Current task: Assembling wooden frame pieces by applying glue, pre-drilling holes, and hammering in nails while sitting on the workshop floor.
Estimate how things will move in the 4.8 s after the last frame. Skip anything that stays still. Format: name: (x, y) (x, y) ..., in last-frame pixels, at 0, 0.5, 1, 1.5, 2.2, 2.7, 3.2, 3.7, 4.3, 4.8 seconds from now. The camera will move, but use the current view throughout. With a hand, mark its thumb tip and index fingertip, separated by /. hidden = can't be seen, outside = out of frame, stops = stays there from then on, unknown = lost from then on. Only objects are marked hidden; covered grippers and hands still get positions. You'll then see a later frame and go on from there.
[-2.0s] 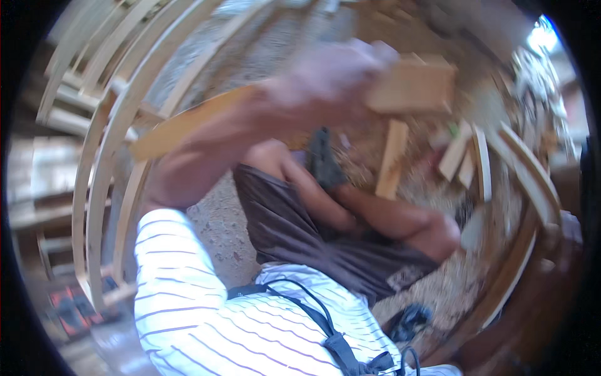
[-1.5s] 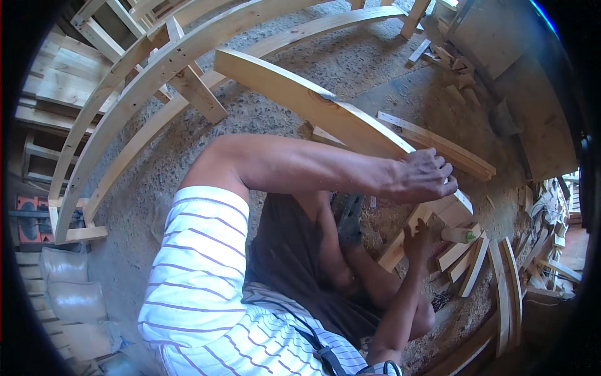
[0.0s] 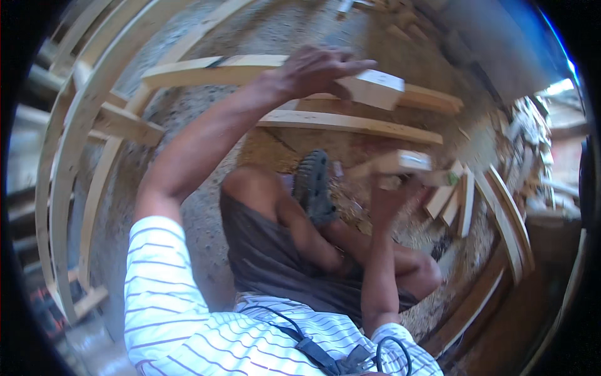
long wooden plank with dark knot: (263, 70) (264, 71) (264, 71) (273, 75) (272, 80) (308, 78) (270, 78) (265, 79) (254, 76) (259, 75)
short wooden block: (390, 164) (369, 126) (369, 120) (371, 120) (383, 138) (382, 140) (373, 131) (362, 124) (368, 131) (372, 135)
steel nail: hidden hidden hidden hidden hidden hidden (456, 157) (386, 87) hidden hidden
left hand: (348, 101)/(374, 66) (346, 100)/(347, 66) (352, 103)/(353, 68) (353, 104)/(366, 80) (342, 102)/(356, 73) (337, 99)/(353, 70) (350, 106)/(358, 80) (359, 110)/(358, 87) (343, 105)/(356, 80) (336, 96)/(347, 72)
right hand: (378, 170)/(415, 166) (346, 137)/(383, 124) (350, 127)/(390, 112) (351, 125)/(387, 111) (416, 204)/(419, 194) (424, 229)/(427, 233) (474, 166)/(474, 163) (409, 85)/(408, 78) (366, 85)/(368, 83) (496, 206)/(506, 187)

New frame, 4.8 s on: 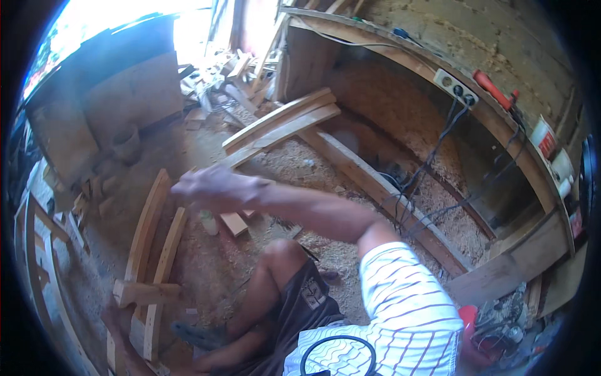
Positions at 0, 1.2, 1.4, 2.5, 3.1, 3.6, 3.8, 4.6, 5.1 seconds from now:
short wooden block: (155, 293) (155, 295) (154, 298) (145, 294) (143, 299) (142, 299) (146, 300) (152, 300) (153, 301)
claw hammer with red and black handle: hidden hidden (314, 223) (142, 277) (136, 278) (134, 277) (137, 277) (118, 279) (142, 278)
steel nail: hidden hidden (119, 282) (115, 302) (115, 309) (116, 308) (118, 307) (124, 278) (126, 279)
right hand: (198, 204)/(184, 190) (314, 267)/(314, 266) (318, 239)/(320, 235) (143, 296)/(138, 274) (145, 299)/(137, 286) (143, 296)/(138, 285) (146, 297)/(139, 287) (147, 278)/(118, 269) (169, 261)/(143, 257)

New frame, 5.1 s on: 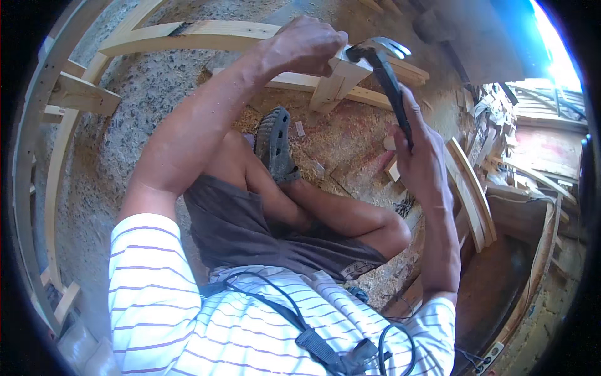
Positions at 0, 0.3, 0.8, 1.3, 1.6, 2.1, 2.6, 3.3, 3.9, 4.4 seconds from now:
long wooden plank with dark knot: (225, 35) (229, 35) (233, 34) (230, 36) (230, 40) (221, 38) (300, 25) (287, 27) (267, 39) (273, 36)
short wooden block: (332, 92) (331, 91) (333, 93) (333, 93) (335, 94) (343, 97) (358, 107) (360, 109) (350, 110) (352, 111)
claw hammer with red and black handle: (394, 99) (549, 186) (495, 151) (409, 94) (400, 96) (350, 179) (344, 187) stops
steel nail: (356, 55) (356, 56) (359, 56) hidden hidden hidden (365, 61) (374, 78) (379, 103) (381, 103)
steel nail: hidden hidden hidden hidden hidden hidden hidden (434, 168) (403, 103) (398, 99)
left hand: (326, 67)/(331, 46) (326, 68)/(332, 47) (327, 65)/(333, 45) (327, 71)/(333, 49) (327, 71)/(330, 48) (322, 70)/(334, 49) (351, 75)/(371, 49) (355, 86)/(367, 67) (352, 99)/(366, 83) (355, 97)/(368, 84)
right hand: (421, 143)/(426, 110) (529, 158)/(531, 156) (467, 132)/(484, 104) (425, 129)/(443, 93) (431, 126)/(442, 94) (341, 182)/(342, 181) (412, 212)/(413, 209) (441, 181)/(442, 178) (418, 113)/(421, 103) (411, 100)/(408, 89)

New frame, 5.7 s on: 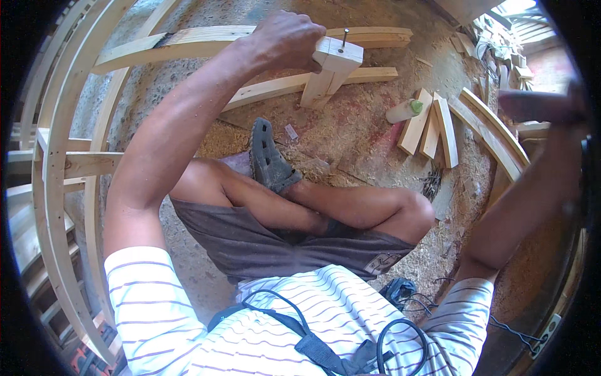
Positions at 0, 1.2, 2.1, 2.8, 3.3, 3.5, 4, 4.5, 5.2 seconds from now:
long wooden plank with dark knot: (214, 40) (212, 47) (202, 52) (190, 20) (78, 48) (171, 67) (231, 112) (214, 116) (247, 108)
short wooden block: (322, 88) (326, 92) (328, 90) outside hidden hidden (156, 57) (143, 102) (136, 162)
claw hammer with red and black handle: (559, 106) (523, 109) (470, 153) (432, 249) (414, 278) stops
steel nail: (345, 39) (350, 55) (347, 55) hidden hidden hidden hidden hidden hidden
left hand: (315, 69)/(310, 40) (319, 79)/(314, 55) (317, 72)/(309, 52) outside unknown
right hand: (498, 77)/(509, 55) (491, 86)/(503, 76) (453, 173)/(466, 151) (419, 254)/(433, 252) (329, 184)/(370, 135) (376, 174)/(409, 144) (389, 167)/(388, 134) (326, 116)/(322, 102) (447, 148)/(457, 143)

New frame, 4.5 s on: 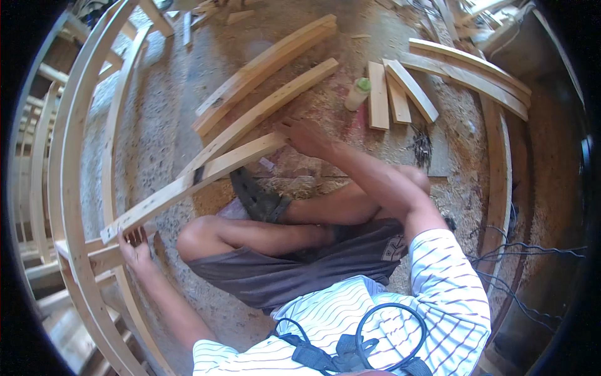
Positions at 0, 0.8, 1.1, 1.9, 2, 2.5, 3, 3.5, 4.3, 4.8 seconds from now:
long wooden plank with dark knot: (193, 180) (206, 171) (223, 149) (219, 140) stops
short wooden block: (136, 189) (152, 242) (142, 181) stops
short wooden block: (412, 90) (410, 86) (428, 92) (266, 165) (262, 167) (257, 176) (281, 179) (325, 79) (350, 61) (350, 61)
short wooden block: (378, 96) (378, 96) (378, 96) (378, 96) (378, 96) (378, 96) (378, 96) (378, 96) (382, 91) (344, 142)
white glue bottle with green cap: (358, 94) (358, 94) (358, 94) (358, 99) (357, 98) (415, 55) (410, 64) (467, 122) (464, 159) (469, 89)
left hand: (118, 228)/(122, 226) (164, 165)/(155, 143) (238, 123)/(229, 104) (223, 144)/(227, 138) (212, 147)/(220, 139) (218, 155)/(228, 145) (282, 178)/(272, 162) (301, 75)/(300, 78) (376, 117)/(383, 99) (354, 137)/(343, 118)
right hand: (288, 136)/(279, 125) (421, 104)/(428, 94) (449, 114)/(427, 109) (362, 108)/(360, 93) (364, 110)/(368, 98) (424, 49)/(405, 43) (434, 54)/(374, 29) (487, 113)/(458, 112) (485, 150)/(458, 147) (500, 94)/(461, 61)

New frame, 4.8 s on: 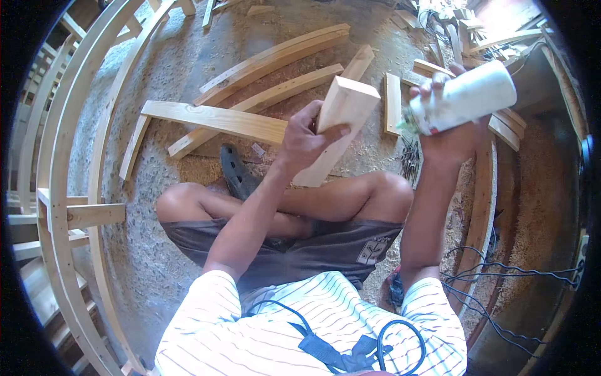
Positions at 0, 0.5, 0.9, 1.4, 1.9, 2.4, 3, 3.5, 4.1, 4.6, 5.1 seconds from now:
long wooden plank with dark knot: (216, 118) (216, 118) (216, 118) (216, 118) (216, 118) (216, 118) (216, 117) (200, 89) (191, 104) (198, 98) (197, 102)
short wooden block: (134, 148) (134, 148) (134, 148) (134, 148) (134, 148) (134, 148) (132, 147) (125, 160) (116, 179) stops
short wooden block: (336, 130) (333, 139) (338, 136) (340, 140) (312, 142) (272, 121) (351, 118) (323, 125) (275, 114) stops
white glue bottle with green cap: (460, 99) (426, 89) (440, 103) (429, 99) (388, 72) (366, 111) hidden hidden (365, 108) stops
left hand: (346, 128)/(339, 111) (347, 159)/(331, 127) (347, 156)/(332, 125) (349, 158)/(335, 128) (323, 160)/(303, 132) (292, 118)/(279, 100) (238, 140)/(256, 112) (253, 100)/(257, 64) (254, 93)/(246, 69) (256, 99)/(252, 76) (254, 97)/(251, 75)
right hand: (488, 104)/(454, 71) (453, 81)/(403, 61) (468, 99)/(429, 85) (453, 90)/(420, 83) (383, 86)/(376, 85) (367, 114)/(355, 89) (368, 100)/(369, 91) (329, 130)/(333, 114) (279, 115)/(282, 95) stops

